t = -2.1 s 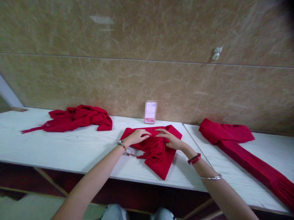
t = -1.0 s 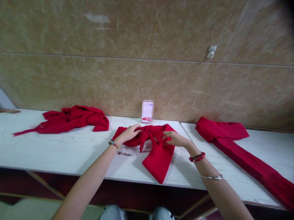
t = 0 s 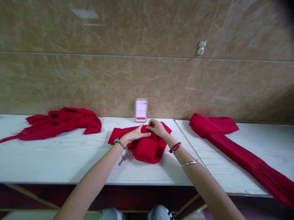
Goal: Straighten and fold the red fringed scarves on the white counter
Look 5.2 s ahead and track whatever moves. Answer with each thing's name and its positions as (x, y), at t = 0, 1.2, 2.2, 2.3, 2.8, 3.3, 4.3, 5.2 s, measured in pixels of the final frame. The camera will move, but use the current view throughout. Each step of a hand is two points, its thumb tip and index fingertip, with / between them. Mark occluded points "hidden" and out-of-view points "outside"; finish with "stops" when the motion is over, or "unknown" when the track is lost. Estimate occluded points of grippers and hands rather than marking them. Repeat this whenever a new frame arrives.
red fringed scarf: (148, 145) (147, 142) (153, 145) (153, 146) (153, 146) (142, 139) (144, 144) (145, 144)
left hand: (150, 133)/(149, 126) (147, 133)/(147, 125) (150, 147)/(154, 131) (150, 147)/(154, 133) (141, 133)/(141, 127) (121, 123)/(120, 122) (140, 134)/(139, 130) (130, 139)/(134, 130)
right hand: (147, 127)/(148, 126) (163, 142)/(162, 139) (171, 159)/(161, 147) (172, 154)/(164, 149) (183, 140)/(176, 138) (163, 130)/(163, 129) (152, 146)/(151, 142) (156, 156)/(155, 154)

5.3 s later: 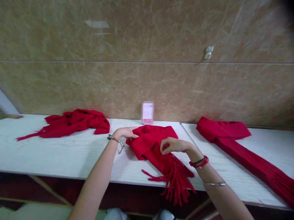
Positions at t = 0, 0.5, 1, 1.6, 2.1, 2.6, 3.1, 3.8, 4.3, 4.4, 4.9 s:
red fringed scarf: (152, 145) (150, 144) (151, 140) (158, 137) (157, 142) (154, 137) (152, 139) (151, 142) (152, 141) (150, 140) (154, 140)
left hand: (138, 138)/(139, 131) (135, 130)/(135, 126) (134, 129)/(130, 124) (138, 133)/(137, 134) (138, 129)/(138, 126) (136, 124)/(134, 127) (130, 127)/(135, 122) (132, 143)/(135, 133) (137, 135)/(135, 128) (137, 140)/(136, 129) (143, 132)/(142, 129)
right hand: (162, 156)/(161, 156) (168, 134)/(170, 127) (171, 128)/(172, 123) (173, 133)/(173, 127) (169, 139)/(167, 137) (171, 126)/(173, 121) (169, 130)/(169, 126) (156, 144)/(156, 138) (161, 138)/(157, 134) (164, 133)/(163, 128) (168, 128)/(170, 123)

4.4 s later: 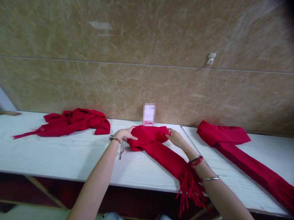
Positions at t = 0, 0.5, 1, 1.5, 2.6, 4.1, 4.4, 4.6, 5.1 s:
red fringed scarf: (152, 142) (155, 142) (155, 141) (158, 141) (154, 146) (149, 144) (149, 143) (146, 144) (151, 144)
left hand: (138, 142)/(137, 130) (144, 134)/(144, 131) (143, 136)/(145, 128) (151, 147)/(158, 144) (145, 159)/(154, 147) unknown
right hand: (165, 136)/(164, 130) (170, 130)/(172, 125) (162, 134)/(160, 129) (164, 138)/(159, 133) (156, 143)/(152, 138) (156, 170)/(152, 156) unknown

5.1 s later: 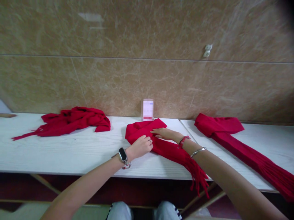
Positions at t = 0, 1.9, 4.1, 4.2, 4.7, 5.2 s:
red fringed scarf: (152, 138) (147, 139) (144, 144) stops
left hand: (149, 146)/(149, 147) (130, 137)/(133, 133) (130, 132)/(134, 134) (131, 133)/(134, 135) (132, 132)/(133, 135) (130, 135)/(133, 131)

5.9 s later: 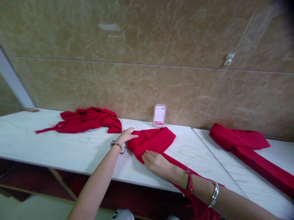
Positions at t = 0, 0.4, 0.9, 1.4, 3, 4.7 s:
red fringed scarf: (154, 147) (153, 148) (153, 154) (154, 152) (154, 153) (157, 155)
left hand: (137, 136)/(135, 129) (137, 134)/(135, 127) (140, 133)/(141, 127) unknown
right hand: (144, 161)/(141, 160) (147, 170)/(142, 164) (154, 145)/(149, 138) (170, 132)/(169, 130) (170, 135)/(169, 135) (173, 133)/(173, 134)

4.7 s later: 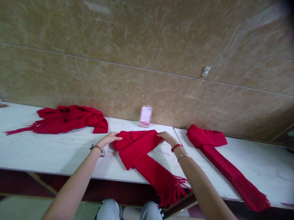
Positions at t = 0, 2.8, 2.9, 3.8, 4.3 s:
red fringed scarf: (140, 154) (207, 142) (207, 142) (216, 145) (215, 146)
left hand: (123, 139)/(124, 136) (192, 124)/(190, 124) (189, 123)/(187, 123) (200, 144)/(207, 140) (201, 145)/(208, 140)
right hand: (157, 134)/(156, 135) (226, 134)/(225, 133) (228, 135)/(227, 134) (237, 154)/(233, 152) (242, 162)/(238, 155)

